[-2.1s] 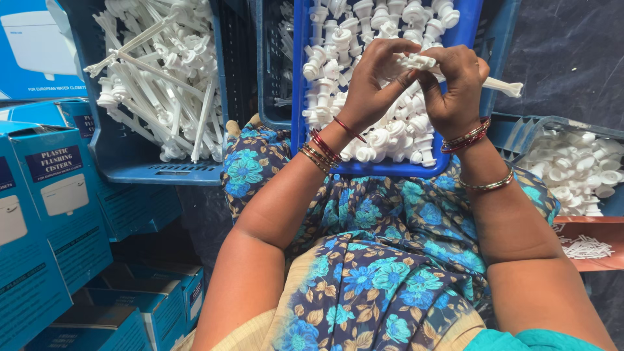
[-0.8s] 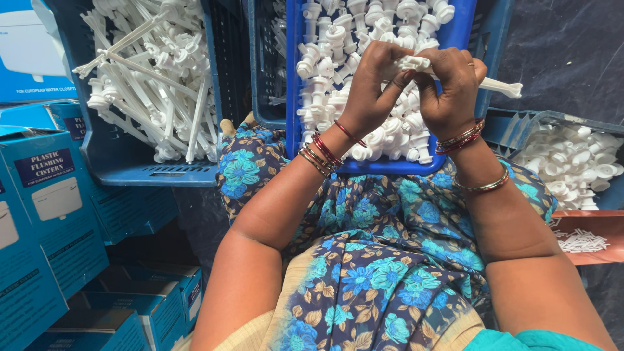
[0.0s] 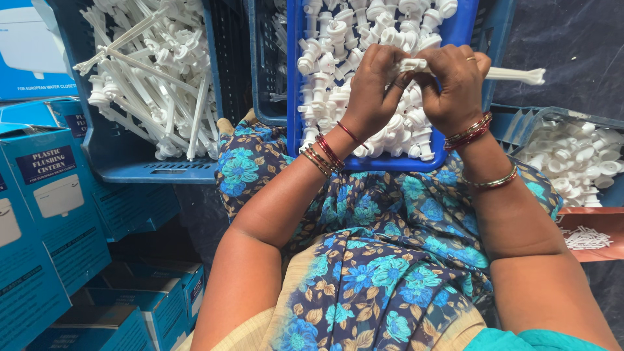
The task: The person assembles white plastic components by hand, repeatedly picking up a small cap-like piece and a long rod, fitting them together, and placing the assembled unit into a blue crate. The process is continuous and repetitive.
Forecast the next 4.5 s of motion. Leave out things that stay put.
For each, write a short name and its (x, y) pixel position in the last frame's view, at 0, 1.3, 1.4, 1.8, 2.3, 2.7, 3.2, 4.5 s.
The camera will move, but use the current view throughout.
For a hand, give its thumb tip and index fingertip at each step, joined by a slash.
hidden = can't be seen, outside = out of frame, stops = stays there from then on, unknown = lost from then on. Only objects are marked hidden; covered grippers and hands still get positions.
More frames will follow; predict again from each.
white plastic rod with forked end: (474, 71) (446, 39) (423, 38) (364, 38) (366, 33) (395, 22) (431, 8) (442, 21)
white plastic valve cap piece: (396, 71) (377, 66) (377, 64) (348, 70) (349, 68) (362, 57) (378, 46) (388, 47)
left hand: (412, 72)/(404, 56) (373, 49)/(386, 51) (370, 47)/(381, 49) (337, 43)/(352, 45) (339, 38)/(352, 40) (351, 42)/(363, 36) (369, 31)/(381, 34) (388, 54)/(391, 39)
right hand: (419, 74)/(418, 63) (564, 85)/(595, 64) (583, 117)/(607, 106) (498, 222)/(526, 220) (484, 218)/(487, 219) (577, 192)/(570, 192) (404, 49)/(407, 38) (401, 66)/(401, 70)

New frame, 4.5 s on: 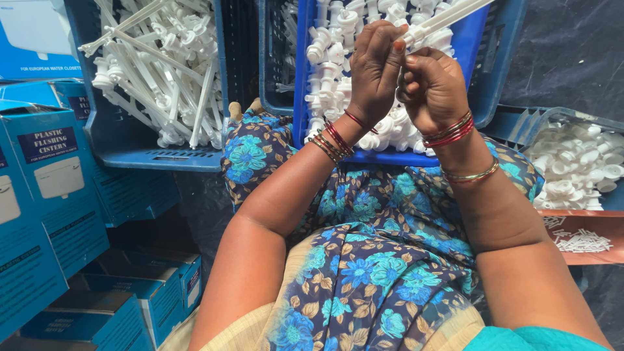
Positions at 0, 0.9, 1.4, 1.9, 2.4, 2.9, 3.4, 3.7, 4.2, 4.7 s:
white plastic rod with forked end: (456, 12) (461, 14) (434, 10) (492, 17) (455, 37) (526, 54) (524, 56) stops
white plastic valve cap piece: (400, 37) (402, 40) (399, 38) (396, 37) (471, 36) (534, 34) (543, 30) (541, 31) (536, 33) (528, 37)
left hand: (399, 43)/(403, 29) (402, 44)/(404, 29) (394, 38)/(394, 28) (392, 33)/(392, 31) (411, 58)/(404, 26) (419, 45)/(406, 11) (421, 47)/(410, 20) (421, 49)/(411, 20) (424, 54)/(414, 26) (423, 63)/(414, 36)
right hand: (412, 57)/(412, 62) (406, 50)/(403, 60) (399, 47)/(406, 63) (425, 47)/(443, 45) (458, 63)/(479, 30) (524, 40)/outside (515, 48)/(555, 11) (515, 44)/(563, 3) (516, 47)/(563, 10) (517, 47)/(561, 8)

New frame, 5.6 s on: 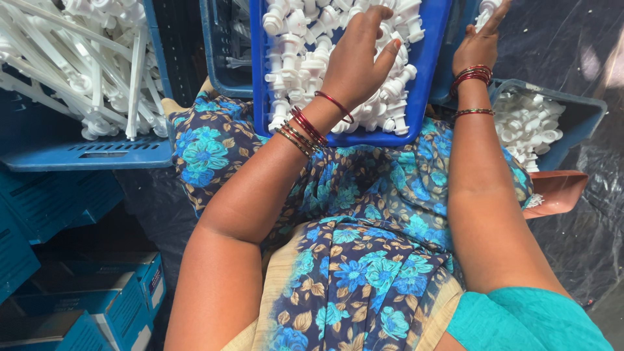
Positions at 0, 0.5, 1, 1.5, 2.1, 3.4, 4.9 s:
white plastic rod with forked end: (483, 22) (481, 23) (479, 32) (481, 28) (480, 27) (493, 56) (500, 39)
white plastic valve cap piece: (490, 6) (493, 3) (497, 8) (495, 8) (494, 8) outside (410, 49)
left hand: (398, 43)/(389, 12) (399, 39)/(390, 8) (397, 35)/outside (398, 37)/(388, 4) (399, 43)/(390, 12) (393, 27)/outside (408, 77)/(414, 30)
right hand: (475, 15)/outside (465, 11)/outside (469, 12)/(490, 18) (476, 15)/(491, 19) (473, 17)/(490, 18) outside (407, 71)/(422, 41)

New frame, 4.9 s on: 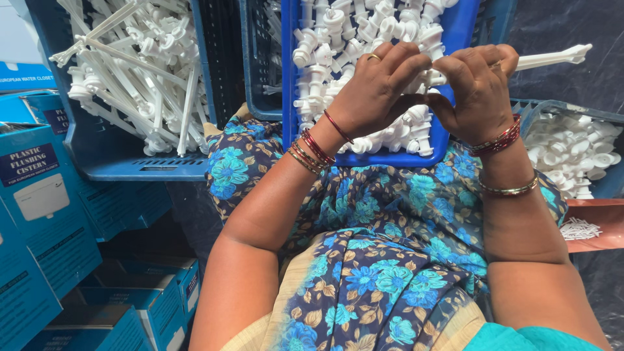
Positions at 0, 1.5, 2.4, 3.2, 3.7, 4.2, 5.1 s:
second white plastic rod with forked end: hidden hidden outside (444, 7) (470, 14) (439, 35) (451, 60)
second white plastic valve cap piece: hidden hidden hidden (405, 6) (359, 28) (382, 39) (388, 50)
right hand: (426, 96)/(439, 68) (482, 32)/outside outside (408, 13)/outside (455, 19)/outside (440, 45)/(430, 21) (408, 53)/(407, 35)

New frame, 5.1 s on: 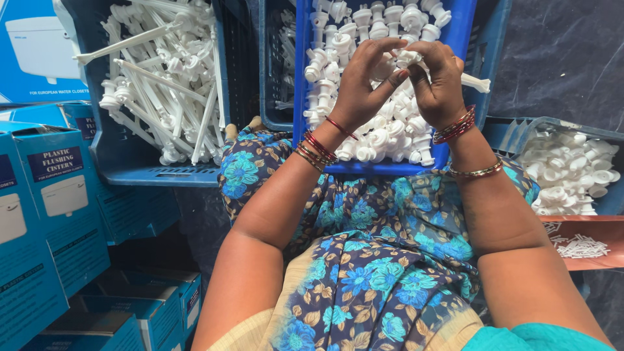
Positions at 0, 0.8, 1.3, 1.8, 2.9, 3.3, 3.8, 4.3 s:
second white plastic rod with forked end: (447, 72) (453, 72) (466, 69) (472, 66) (353, 51) (369, 47) (437, 23) (468, 18)
second white plastic valve cap piece: (390, 62) (389, 72) (387, 77) (381, 70) (343, 78) (349, 75) (377, 62) (389, 61)
small white plastic pin: hidden hidden hidden hidden hidden hidden (533, 78) (395, 58)
left hand: (407, 74)/(402, 44) (405, 79)/(398, 59) (399, 82)/(392, 64) (371, 70)/(377, 67) (333, 53)/(345, 49) (340, 53)/(351, 50) (369, 46)/(377, 47) (380, 50)/(387, 58)
right hand: (409, 68)/(407, 51) (408, 76)/(404, 61) (406, 80)/(403, 71) (395, 82)/(401, 64) (476, 231)/(483, 226) (498, 225)/(501, 226) (525, 91)/(536, 73) (396, 69)/(399, 61)

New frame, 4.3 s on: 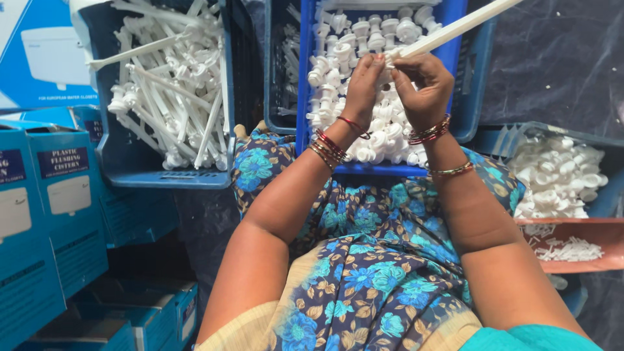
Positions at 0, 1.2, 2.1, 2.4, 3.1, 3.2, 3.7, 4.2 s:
second white plastic rod with forked end: (458, 27) (460, 32) (466, 103) (462, 105) (220, 38) (111, 76) hidden hidden
second white plastic valve cap piece: (386, 68) (407, 62) (407, 79) (408, 79) hidden hidden hidden hidden
third white plastic rod with forked end: hidden hidden hidden hidden hidden hidden outside (371, 70)
left hand: (378, 58)/(384, 66) (406, 62)/(406, 58) (404, 63)/(400, 65) (406, 68)/(400, 65) (257, 27)/(209, 36) (282, 31)/(233, 30) (310, 28)/(275, 25) (328, 26)/(297, 21)
right hand: (394, 73)/(396, 66) (408, 72)/(412, 74) (391, 89)/(413, 72) (394, 79)/(412, 78) (403, 66)/(416, 44) (386, 72)/(391, 57) (386, 2)/outside (374, 89)/(377, 66)

